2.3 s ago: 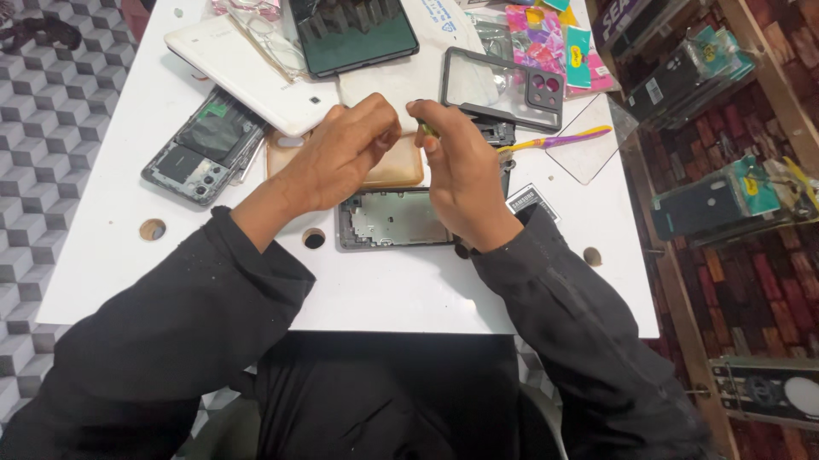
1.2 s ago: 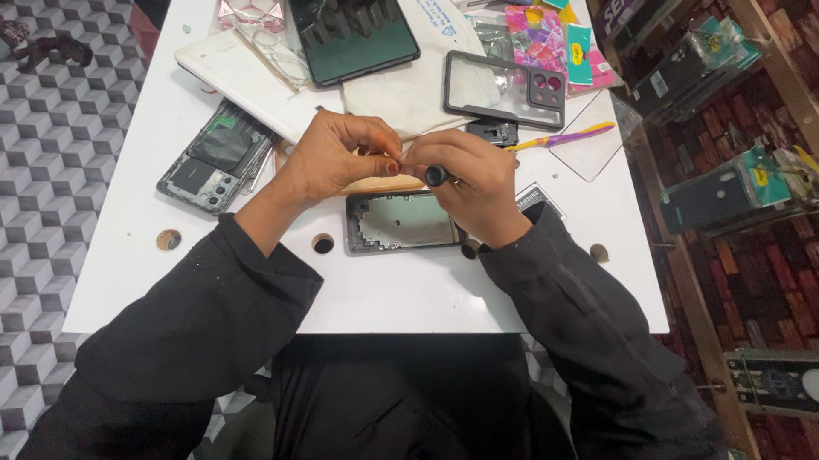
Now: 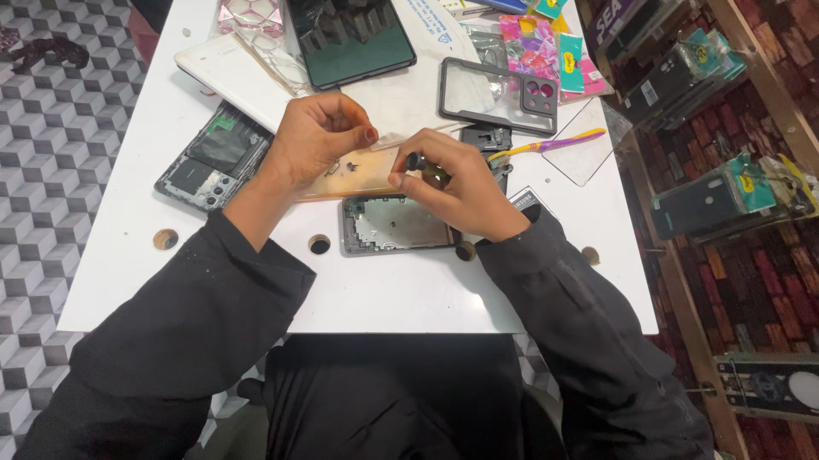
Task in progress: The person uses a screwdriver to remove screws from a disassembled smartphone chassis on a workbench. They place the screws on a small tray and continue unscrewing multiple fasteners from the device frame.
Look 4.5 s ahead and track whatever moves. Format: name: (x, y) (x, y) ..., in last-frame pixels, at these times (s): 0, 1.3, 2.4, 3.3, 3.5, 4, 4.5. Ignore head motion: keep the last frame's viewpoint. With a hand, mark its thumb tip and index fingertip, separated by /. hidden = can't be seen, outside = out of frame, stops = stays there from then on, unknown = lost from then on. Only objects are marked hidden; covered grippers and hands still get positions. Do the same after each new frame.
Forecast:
green screwdriver with black cap: (429, 170) (423, 213) (411, 226) (410, 231) (408, 230) stops
left hand: (379, 130)/(371, 125) (388, 130)/(378, 131) (391, 136)/(380, 137) (398, 139)/(384, 140) stops
right hand: (398, 181)/(404, 174) (410, 236)/(411, 229) (408, 243)/(395, 240) (417, 243)/(396, 240) (414, 245)/(395, 237) (416, 245)/(399, 234) (405, 247)/(397, 229)

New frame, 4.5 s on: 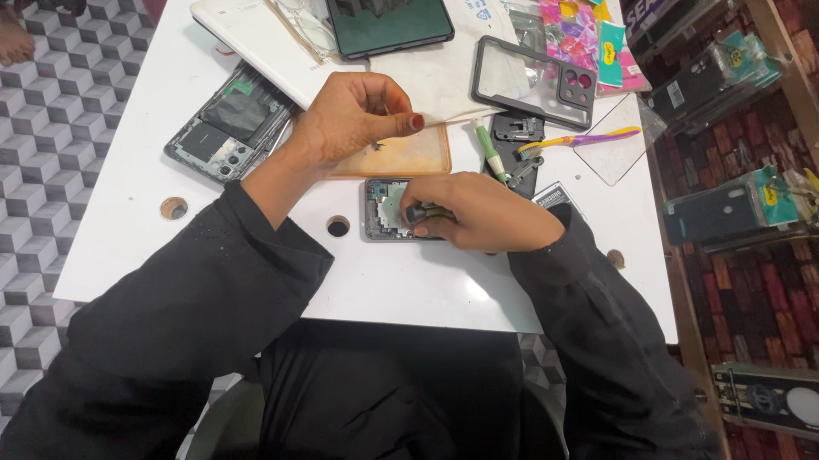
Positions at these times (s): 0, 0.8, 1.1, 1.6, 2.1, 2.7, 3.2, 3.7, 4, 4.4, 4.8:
grey smartphone chassis with metal plate: (404, 210) (404, 210) (404, 210) (424, 209) (435, 184) (433, 162) (436, 143) (428, 137) (426, 199) (403, 221) (402, 221)
green screwdriver with black cap: (427, 212) (430, 208) (436, 200) (454, 180) (474, 178) (468, 156) (450, 131) (467, 153) (482, 198) (443, 214) (443, 214)
left hand: (422, 123)/(406, 120) (425, 125)/(407, 121) (424, 136)/(403, 128) (426, 136)/(409, 126) (424, 150)/(423, 138) (411, 170)/(425, 147) (401, 112)/(403, 101) (403, 123)/(407, 98) (397, 102)/(393, 93) (383, 133)/(384, 127) (384, 133)/(403, 129)
right hand: (419, 235)/(412, 215) (421, 230)/(413, 213) (435, 271)/(424, 210) (442, 241)/(442, 181) (453, 192)/(464, 174) (449, 167)/(460, 146) (427, 186)/(442, 114) (433, 148)/(455, 130) (455, 206)/(459, 198) (429, 273)/(435, 222) (412, 250)/(433, 213)

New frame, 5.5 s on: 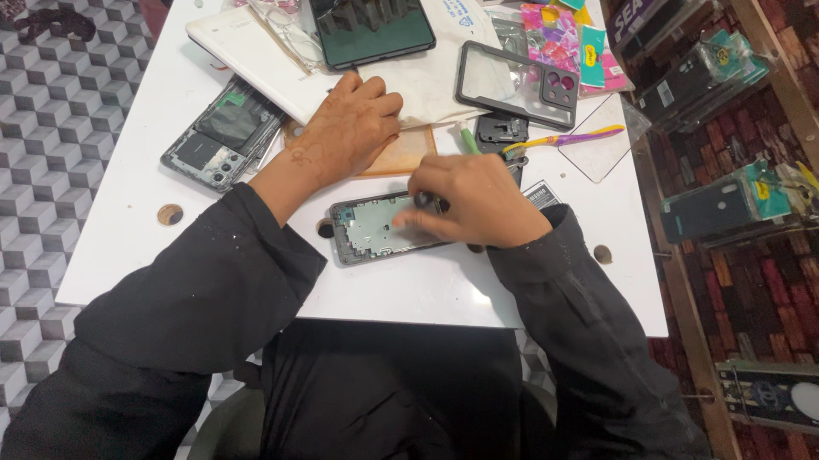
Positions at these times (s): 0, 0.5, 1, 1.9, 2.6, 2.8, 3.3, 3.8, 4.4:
green screwdriver with black cap: (429, 201) (427, 162) (428, 166) (440, 155) (462, 163) (465, 163) (459, 163) (441, 197) (441, 201)
left hand: (392, 139)/(387, 136) (386, 118)/(386, 114) (388, 112)/(384, 109) (384, 91)/(374, 94) (422, 138)/(417, 139) (422, 141)/(418, 140) (422, 143)/(422, 140) (400, 154)/(390, 145) (390, 86)/(352, 99)
right hand: (401, 223)/(424, 199) (445, 167)/(425, 159) (442, 173)/(430, 160) (441, 159)/(434, 152) (430, 146)/(432, 134) (424, 148)/(428, 135) (430, 144)/(436, 138) (428, 224)/(426, 213) (426, 225)/(420, 214)

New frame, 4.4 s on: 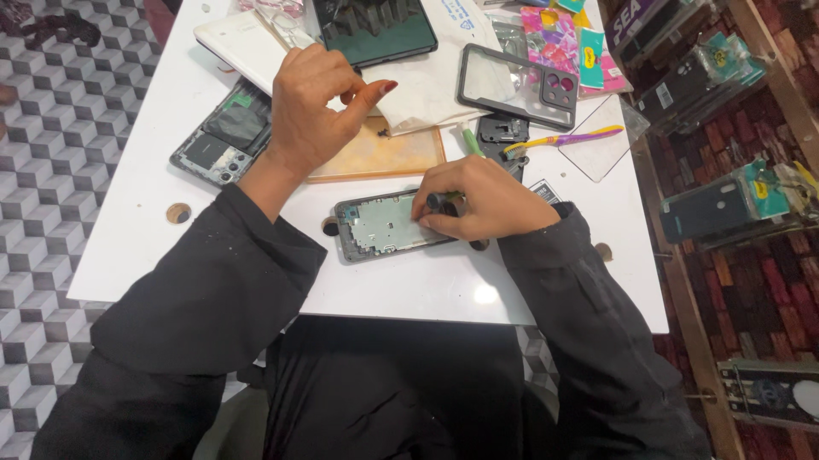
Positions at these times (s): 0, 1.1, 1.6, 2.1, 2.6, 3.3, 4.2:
grey smartphone chassis with metal plate: (398, 224) (398, 224) (398, 224) (398, 224) (398, 226) (414, 227) (422, 161)
green screwdriver with black cap: (443, 201) (427, 212) (427, 217) (418, 221) (414, 214) (421, 198) (435, 178)
left hand: (392, 88)/(355, 101) (403, 124)/(377, 133) (393, 125)/(369, 131) (401, 140)/(374, 145) (358, 249)/(319, 233) (368, 242)/(328, 231) (404, 169)/(402, 120)
right hand: (428, 225)/(422, 214) (430, 224)/(416, 219) (424, 233)/(413, 215) (426, 227)/(411, 214) (415, 226)/(411, 210) (422, 210)/(422, 193) (423, 187)/(421, 175)

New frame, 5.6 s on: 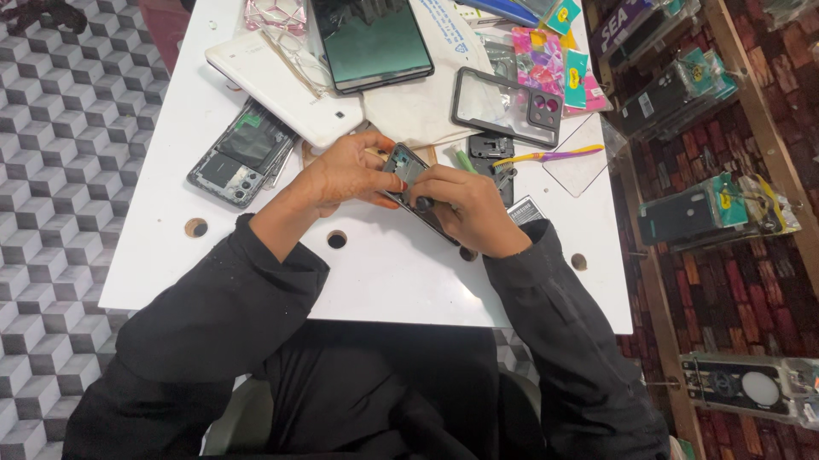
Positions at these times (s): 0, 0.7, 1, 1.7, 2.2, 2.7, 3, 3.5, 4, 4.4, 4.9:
right hand: (438, 204)/(415, 199) (439, 203)/(416, 200) (440, 204)/(416, 201) (438, 205)/(417, 198) (422, 211)/(416, 199) stops

